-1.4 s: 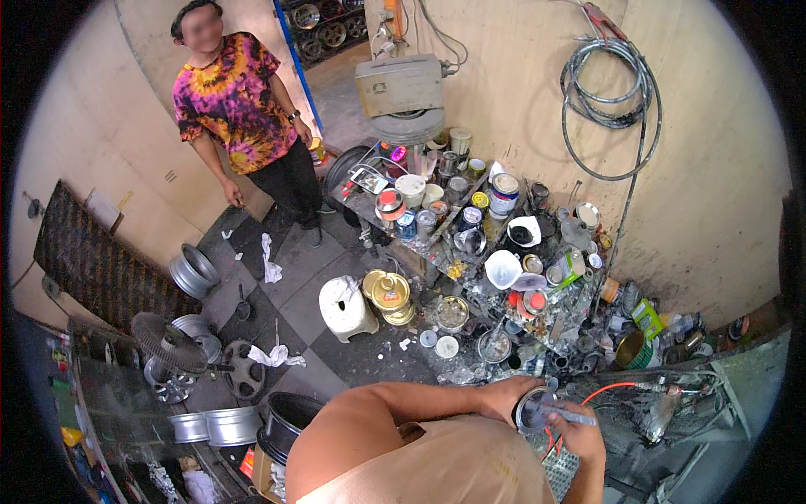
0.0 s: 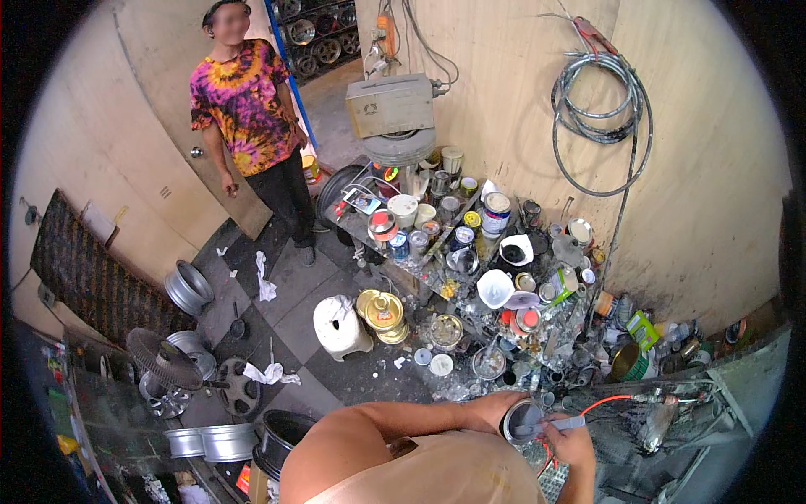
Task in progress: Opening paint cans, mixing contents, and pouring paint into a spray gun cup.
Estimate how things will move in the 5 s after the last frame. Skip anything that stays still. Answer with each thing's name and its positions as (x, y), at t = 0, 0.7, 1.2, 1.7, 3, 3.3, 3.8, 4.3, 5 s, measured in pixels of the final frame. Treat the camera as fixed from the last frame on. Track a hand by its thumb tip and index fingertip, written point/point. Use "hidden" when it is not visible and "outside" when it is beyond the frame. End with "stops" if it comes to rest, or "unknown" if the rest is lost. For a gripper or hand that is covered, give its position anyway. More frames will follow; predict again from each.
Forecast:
small open can of gray paint: (523, 421) (525, 424) (522, 424) (521, 423) (517, 427) (521, 413) (541, 395) (566, 332) (557, 336)
flat gray stirring stick: (558, 425) (564, 424) (558, 429) (560, 423) (553, 432) (565, 410) (586, 380) (598, 314) (585, 319)
left hand: (508, 439)/(532, 393) (510, 442)/(533, 398) (506, 443)/(532, 398) (506, 443)/(531, 400) (505, 443)/(528, 402) (512, 445)/(533, 407) (529, 418)/(545, 380) (565, 352)/(557, 320) (514, 451)/(513, 429)
right hand: (541, 428)/(538, 426) (552, 427)/(553, 423) (544, 428)/(543, 423) (552, 425)/(548, 423) (540, 430)/(538, 427) (551, 431)/(558, 430) outside outside (553, 474)/(548, 472)

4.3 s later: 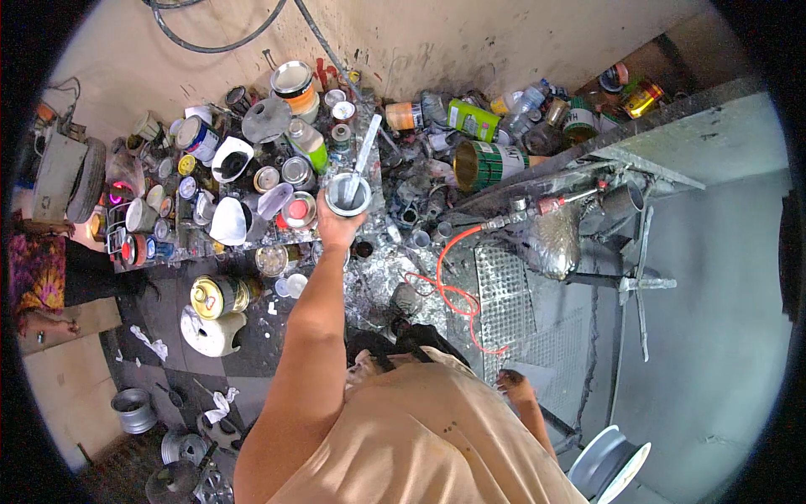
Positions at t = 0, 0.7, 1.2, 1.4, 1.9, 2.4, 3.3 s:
flat gray stirring stick: (364, 154) (351, 171) stops
left hand: (365, 214)/(328, 189) (397, 346)/(383, 320) (331, 417)/(327, 413) (305, 421)/(304, 417) (308, 437)/(309, 436) (271, 443)/(270, 442) (187, 475)/(186, 474)
right hand: (502, 378)/(496, 374) (472, 323)/(466, 321) (389, 328)/(387, 319) (374, 346)/(374, 335) (268, 377)/(274, 354) (237, 350)/(242, 336) (138, 283)/(140, 269)

